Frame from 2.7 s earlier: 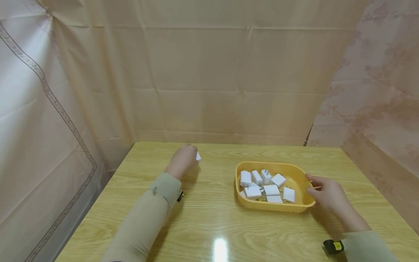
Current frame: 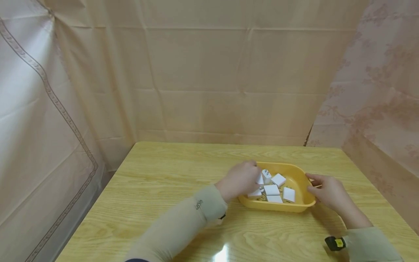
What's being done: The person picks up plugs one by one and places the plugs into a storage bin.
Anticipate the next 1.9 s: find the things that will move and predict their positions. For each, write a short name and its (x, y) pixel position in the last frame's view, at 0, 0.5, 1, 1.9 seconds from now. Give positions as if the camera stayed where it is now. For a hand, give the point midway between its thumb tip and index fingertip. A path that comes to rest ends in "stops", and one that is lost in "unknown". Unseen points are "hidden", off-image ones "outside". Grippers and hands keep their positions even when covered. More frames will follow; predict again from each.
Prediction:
white charger plug: (260, 179) (264, 183) (266, 183) (266, 186)
left hand: (258, 181) (264, 184) (266, 185) (260, 182)

